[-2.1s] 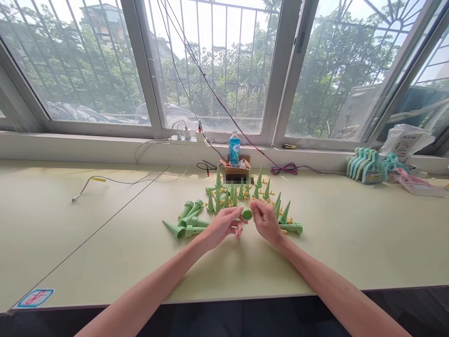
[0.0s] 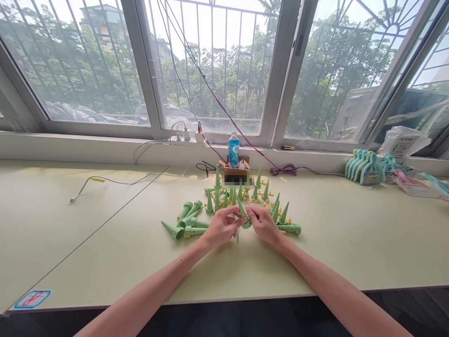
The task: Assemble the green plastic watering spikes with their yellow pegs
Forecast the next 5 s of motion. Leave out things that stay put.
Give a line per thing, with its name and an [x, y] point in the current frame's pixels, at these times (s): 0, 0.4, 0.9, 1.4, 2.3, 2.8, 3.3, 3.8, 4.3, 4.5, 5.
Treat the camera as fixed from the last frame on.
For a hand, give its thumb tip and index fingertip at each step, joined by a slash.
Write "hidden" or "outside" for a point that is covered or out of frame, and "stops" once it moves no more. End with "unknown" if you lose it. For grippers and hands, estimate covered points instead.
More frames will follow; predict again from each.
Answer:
green plastic watering spike: [243, 213] [244, 214] [243, 212] [241, 204] [241, 206] [241, 206] [232, 194] [235, 201] [235, 208] [236, 211] [237, 213]
green plastic watering spike: [237, 230] [237, 230] [237, 230] [237, 230] [237, 230] [237, 230] [237, 230] [242, 222] hidden hidden hidden
left hand: [249, 220]/[242, 223] [248, 219]/[242, 223] [249, 217]/[243, 221] [244, 208]/[242, 216] [242, 211]/[236, 223] [243, 211]/[238, 223] [237, 202]/[233, 206] [237, 206]/[235, 209] [238, 212]/[237, 214] [237, 214]/[238, 217] [235, 216]/[243, 215]
right hand: [246, 208]/[255, 220] [246, 208]/[254, 220] [247, 207]/[255, 219] [240, 213]/[249, 220] [237, 220]/[247, 225] [236, 220]/[247, 225] [243, 210]/[244, 216] [241, 225]/[236, 224] [248, 215]/[244, 215] [246, 212]/[241, 212] [243, 215]/[237, 207]

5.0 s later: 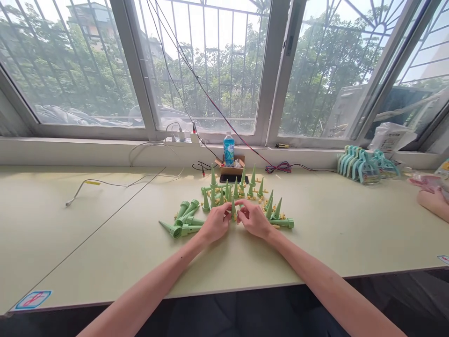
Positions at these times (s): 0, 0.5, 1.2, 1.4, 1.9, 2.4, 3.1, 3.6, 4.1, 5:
green plastic watering spike: [233, 211] [233, 212] [232, 212] [232, 211] [231, 212] [234, 210] [237, 209] [236, 207] [229, 209] [224, 211]
small yellow peg: hidden [213, 219] [213, 219] [213, 219] [216, 217] [226, 207] [232, 216] [231, 215] [229, 220] [232, 215]
left hand: [231, 214]/[239, 212] [213, 195]/[217, 194] [201, 206]/[203, 211] [209, 212]/[208, 219] [214, 216]/[210, 224] [225, 210]/[227, 212] [229, 219]/[230, 223] [234, 216]/[232, 214] [231, 209]/[230, 218] [228, 207]/[219, 215]
right hand: [238, 213]/[233, 206] [237, 218]/[232, 211] [236, 217]/[232, 214] [236, 217]/[232, 214] [234, 222]/[232, 215] [236, 220]/[237, 216] [237, 217]/[240, 217] [235, 217]/[241, 219] [230, 222]/[230, 223] [231, 217]/[233, 219]

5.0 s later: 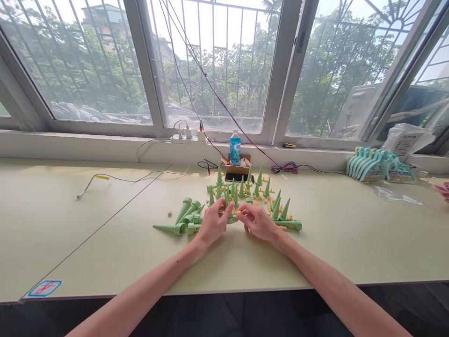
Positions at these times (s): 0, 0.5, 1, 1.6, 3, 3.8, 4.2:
left hand: [235, 205]/[224, 213] [238, 214]/[238, 212] [236, 213]/[237, 212] [236, 214]/[237, 213] [238, 214]/[238, 211] stops

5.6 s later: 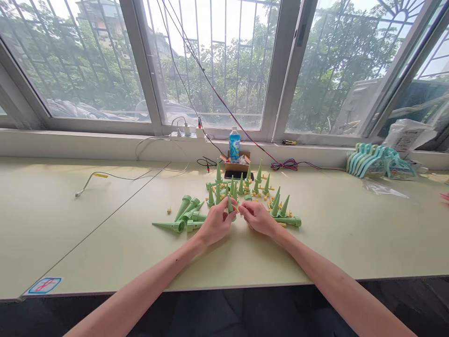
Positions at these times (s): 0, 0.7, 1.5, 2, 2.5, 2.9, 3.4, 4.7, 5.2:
green plastic watering spike: [230, 206] [230, 206] [230, 206] [229, 206] [228, 205] [231, 207] [232, 207] [226, 165] [219, 168]
left hand: [237, 211]/[237, 208] [237, 211]/[237, 207] [237, 211]/[237, 209] [237, 211]/[237, 209] [235, 211]/[235, 207] [237, 214]/[237, 209] [237, 215]/[238, 204] [243, 233]/[237, 241] [243, 233]/[237, 242]
right hand: [239, 206]/[245, 217] [239, 208]/[245, 219] [240, 208]/[245, 218] [240, 209]/[247, 218] [239, 212]/[241, 215] [241, 209]/[248, 218] [241, 208]/[250, 219] [222, 169]/[227, 177] [219, 169]/[224, 175]

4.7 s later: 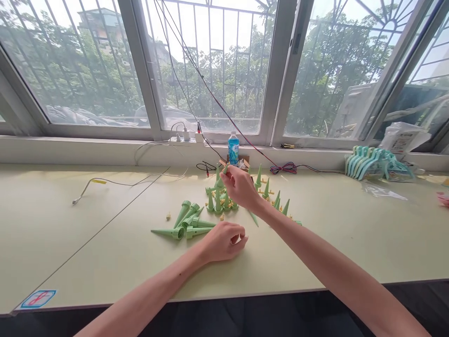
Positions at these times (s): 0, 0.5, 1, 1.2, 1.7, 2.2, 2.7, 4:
green plastic watering spike: [226, 169] [219, 173] [216, 178] stops
green plastic watering spike: [252, 215] [252, 215] [252, 215] [252, 215] [252, 215] [252, 215] [253, 215] [240, 215]
left hand: [244, 238]/[238, 247] [244, 238]/[238, 247] [242, 238]/[235, 245] [242, 239]/[236, 247] [242, 239]/[235, 245] [242, 238]/[235, 245] [242, 239]/[237, 247] [239, 225]/[239, 225]
right hand: [222, 174]/[227, 181] [219, 174]/[224, 180] [215, 180]/[222, 184] [216, 179]/[222, 185] [216, 187]/[221, 192] [219, 181]/[219, 181] [247, 202]/[251, 196] [245, 202]/[242, 208]

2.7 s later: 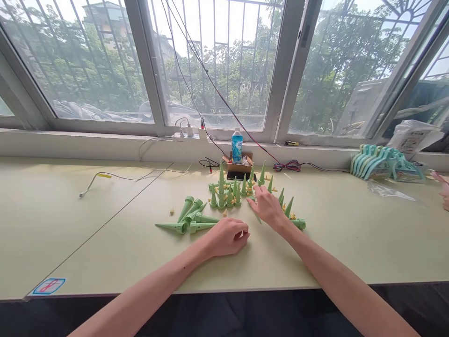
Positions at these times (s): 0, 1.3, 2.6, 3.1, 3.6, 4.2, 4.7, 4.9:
green plastic watering spike: [256, 213] [243, 212] [245, 212] [245, 212] [245, 212] [245, 212] [245, 207] [243, 206]
left hand: [245, 236]/[240, 243] [242, 222]/[241, 223] [247, 236]/[252, 237] [248, 234]/[250, 236] [247, 234]/[250, 236] [246, 231]/[248, 235] [243, 223]/[242, 230] [238, 221]/[240, 228]
right hand: [250, 199]/[254, 194] [248, 199]/[245, 205] [257, 203]/[249, 204] [257, 202]/[247, 197] [259, 201]/[249, 198] [261, 204]/[255, 207] [262, 206]/[256, 205] [259, 207]/[250, 206]

